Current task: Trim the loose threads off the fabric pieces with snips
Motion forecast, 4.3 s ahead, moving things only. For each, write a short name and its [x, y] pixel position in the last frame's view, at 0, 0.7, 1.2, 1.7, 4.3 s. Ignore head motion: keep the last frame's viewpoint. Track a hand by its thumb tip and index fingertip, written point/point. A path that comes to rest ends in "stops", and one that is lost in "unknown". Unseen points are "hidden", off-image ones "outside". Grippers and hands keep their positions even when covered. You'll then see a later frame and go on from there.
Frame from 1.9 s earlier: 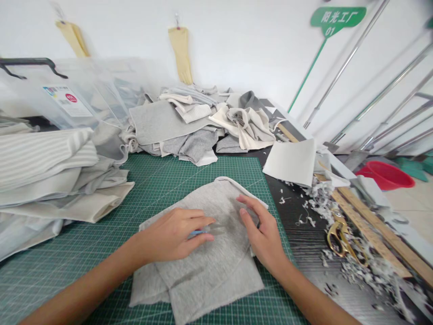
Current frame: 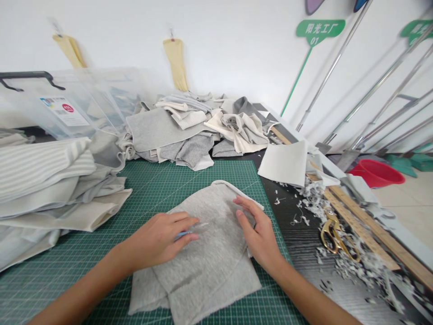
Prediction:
blue-handled thread snips: [192, 230] [202, 234] [192, 233] [190, 234] [136, 221]
large light grey fabric piece: [203, 253] [203, 253] [203, 253] [203, 253] outside
left hand: [194, 238]/[201, 226] [205, 240]/[212, 227] [191, 240]/[197, 231] [189, 239]/[196, 232] [132, 230]/[146, 218]
right hand: [239, 212]/[235, 199] [239, 212]/[235, 199] [239, 211]/[235, 199] [240, 210]/[235, 200] outside

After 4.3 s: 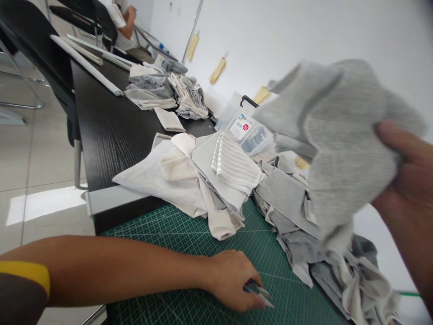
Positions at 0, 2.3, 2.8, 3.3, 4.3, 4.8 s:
blue-handled thread snips: [258, 292] hidden [260, 307] [258, 255] stops
large light grey fabric piece: [342, 140] [218, 166] stops
bundle of grey and cream fabric pieces: hidden [312, 198] outside outside outside outside
right hand: [369, 134]/[333, 137] [308, 208]/[317, 207] outside unknown

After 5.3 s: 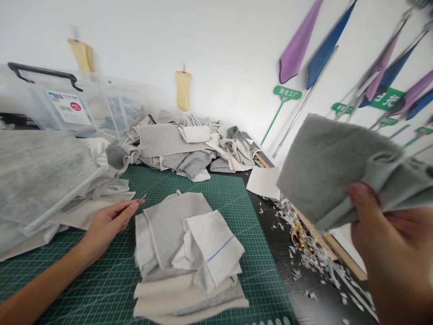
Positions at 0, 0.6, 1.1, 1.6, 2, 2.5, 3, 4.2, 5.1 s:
blue-handled thread snips: [137, 201] [141, 205] [167, 211] [194, 218] [217, 224] [218, 224] [242, 233] [241, 216] [245, 232]
bundle of grey and cream fabric pieces: [183, 257] [183, 257] [168, 235] [159, 221] [154, 213] stops
folded darker grey fabric piece: [348, 172] [255, 237] [209, 223] [229, 229] [232, 230] stops
white fabric piece with blue stripe: [210, 248] [210, 248] [187, 233] [175, 224] [169, 220] stops
right hand: [333, 189]/[331, 181] [242, 240]/[232, 223] [197, 222]/[197, 207] [209, 240]/[209, 220] [261, 218]/[254, 210] [267, 215]/[259, 208] [275, 213]/[268, 207] [288, 211]/[282, 206] [277, 212]/[272, 206]

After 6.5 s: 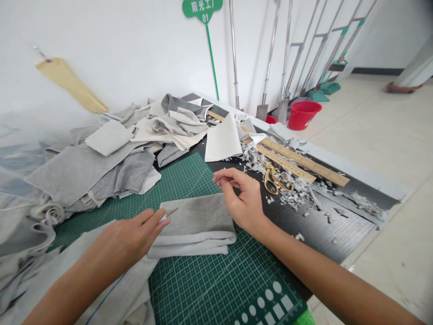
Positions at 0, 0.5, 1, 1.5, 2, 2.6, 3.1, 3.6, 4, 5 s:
blue-handled thread snips: [167, 215] [187, 238] [175, 215] [185, 239] [172, 217] [191, 226] [169, 221] [187, 225] [180, 217] [186, 209]
left hand: [166, 226]/[167, 216] [183, 252]/[186, 236] [175, 225]/[176, 211] [182, 248]/[182, 238] [171, 226]/[171, 218] [188, 237]/[189, 222] [168, 231]/[168, 217] [187, 234]/[186, 224] [181, 225]/[177, 218] [188, 216]/[185, 207]

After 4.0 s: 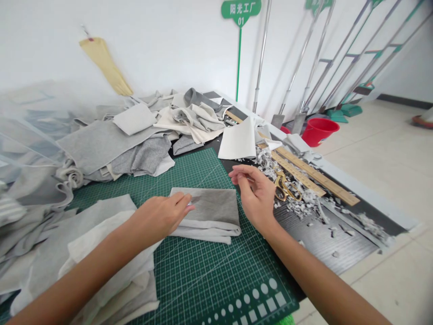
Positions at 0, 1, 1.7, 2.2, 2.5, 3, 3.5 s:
blue-handled thread snips: [191, 202] [199, 195] [202, 204] [196, 203] [204, 206] [207, 205] [182, 200]
left hand: [192, 209]/[188, 203] [200, 202]/[197, 194] [203, 213]/[199, 203] [197, 211]/[193, 206] [204, 214]/[202, 204] [207, 211]/[203, 202] [182, 209]/[179, 201]

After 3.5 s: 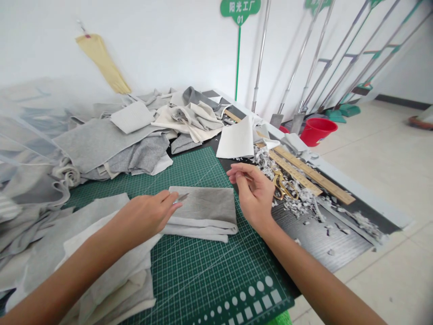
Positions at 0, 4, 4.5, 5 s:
blue-handled thread snips: [180, 199] hidden hidden outside
white fabric piece with blue stripe: [107, 253] [107, 253] [105, 257] [194, 216]
right hand: [239, 173]/[232, 167] [137, 214]/[143, 201] [110, 240]/[120, 228] [195, 200]/[194, 197]

